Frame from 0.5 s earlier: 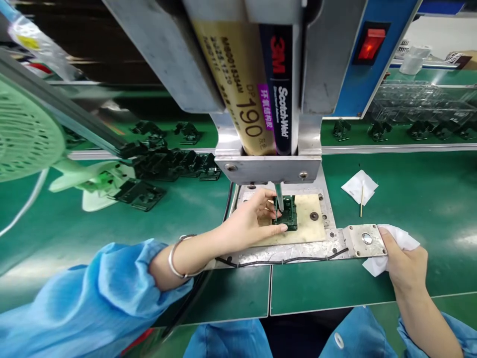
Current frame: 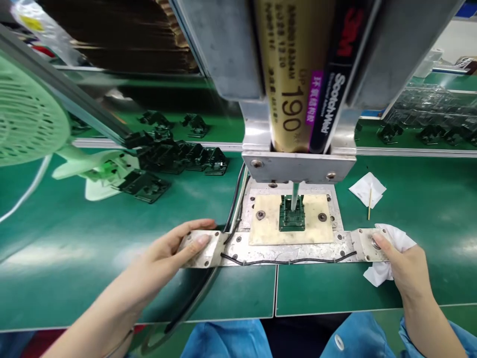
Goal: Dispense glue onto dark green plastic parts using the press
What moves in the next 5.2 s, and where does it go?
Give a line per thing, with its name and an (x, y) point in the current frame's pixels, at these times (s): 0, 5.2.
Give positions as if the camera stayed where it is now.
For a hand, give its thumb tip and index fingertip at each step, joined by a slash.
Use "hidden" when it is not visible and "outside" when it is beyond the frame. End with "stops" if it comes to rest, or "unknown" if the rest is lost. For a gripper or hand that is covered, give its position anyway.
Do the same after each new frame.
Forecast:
dark green plastic part: (292, 213) (286, 245)
left hand: (215, 231)/(214, 220) (298, 231)/(279, 244)

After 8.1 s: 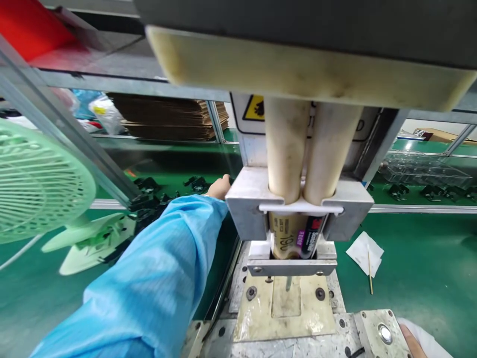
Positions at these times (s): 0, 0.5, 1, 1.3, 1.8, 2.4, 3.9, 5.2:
white wiping cloth: hidden (418, 352) (421, 354) (420, 353) (425, 356) (410, 337) (410, 340) (412, 340)
dark green plastic part: hidden hidden outside (289, 301) (290, 291) stops

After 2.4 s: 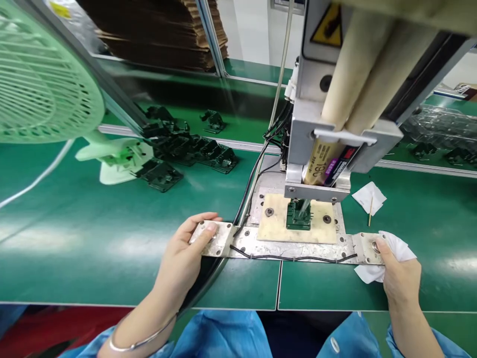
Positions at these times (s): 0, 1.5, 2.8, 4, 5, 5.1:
white wiping cloth: (388, 254) (387, 256) (389, 255) (389, 254) (391, 312) (360, 350)
dark green plastic part: (299, 214) (299, 214) (299, 214) (299, 214) (275, 351) outside
right hand: (376, 238)/(378, 238) (375, 240)/(378, 239) (375, 238)/(378, 239) (376, 239)/(378, 239) (395, 348)/(374, 320) outside

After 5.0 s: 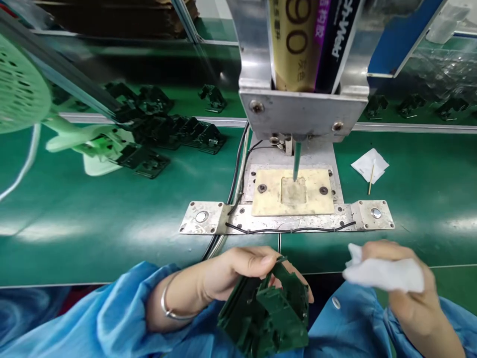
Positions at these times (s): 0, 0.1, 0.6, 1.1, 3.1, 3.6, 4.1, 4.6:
white wiping cloth: (384, 272) (349, 309) (333, 335) (380, 277) hidden hidden (388, 234) (390, 232)
dark green plastic part: (267, 313) (269, 326) (276, 350) (288, 301) hidden hidden hidden hidden
left hand: (271, 266)/(306, 299) (280, 273)/(301, 313) (298, 308)/(296, 333) (275, 349)/(291, 253) unknown
right hand: (385, 305)/(367, 280) outside/(352, 324) outside/(347, 345) (386, 281)/(366, 262) unknown

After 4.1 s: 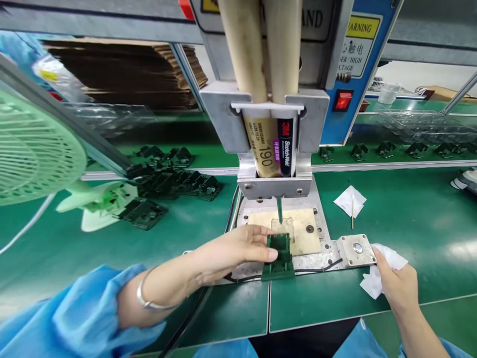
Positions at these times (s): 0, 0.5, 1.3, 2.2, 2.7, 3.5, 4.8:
white wiping cloth: (382, 268) (383, 266) (375, 260) (375, 257) (373, 255) (366, 249) (373, 254)
right hand: (373, 249)/(369, 248) (372, 248)/(369, 247) (361, 239)/(363, 238) (361, 241)/(365, 239) (359, 236)/(362, 235) (357, 232)/(355, 230) (360, 235)/(362, 234)

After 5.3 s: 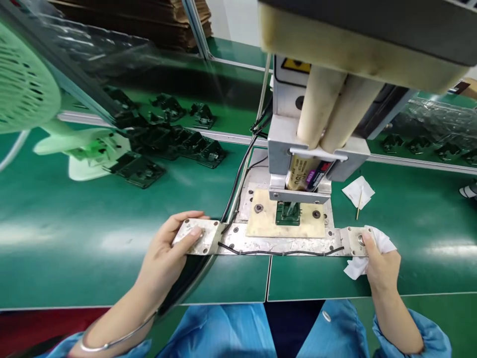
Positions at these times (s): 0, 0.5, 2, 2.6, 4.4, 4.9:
white wiping cloth: (371, 250) (371, 251) outside outside hidden hidden
dark green plastic part: (288, 212) (288, 212) (295, 331) (298, 344) hidden (245, 109)
left hand: (202, 225)/(200, 215) (245, 226)/(233, 196) outside/(290, 312) outside/(288, 349) unknown
right hand: (362, 232)/(362, 232) (362, 233)/(362, 232) (301, 352)/outside outside unknown

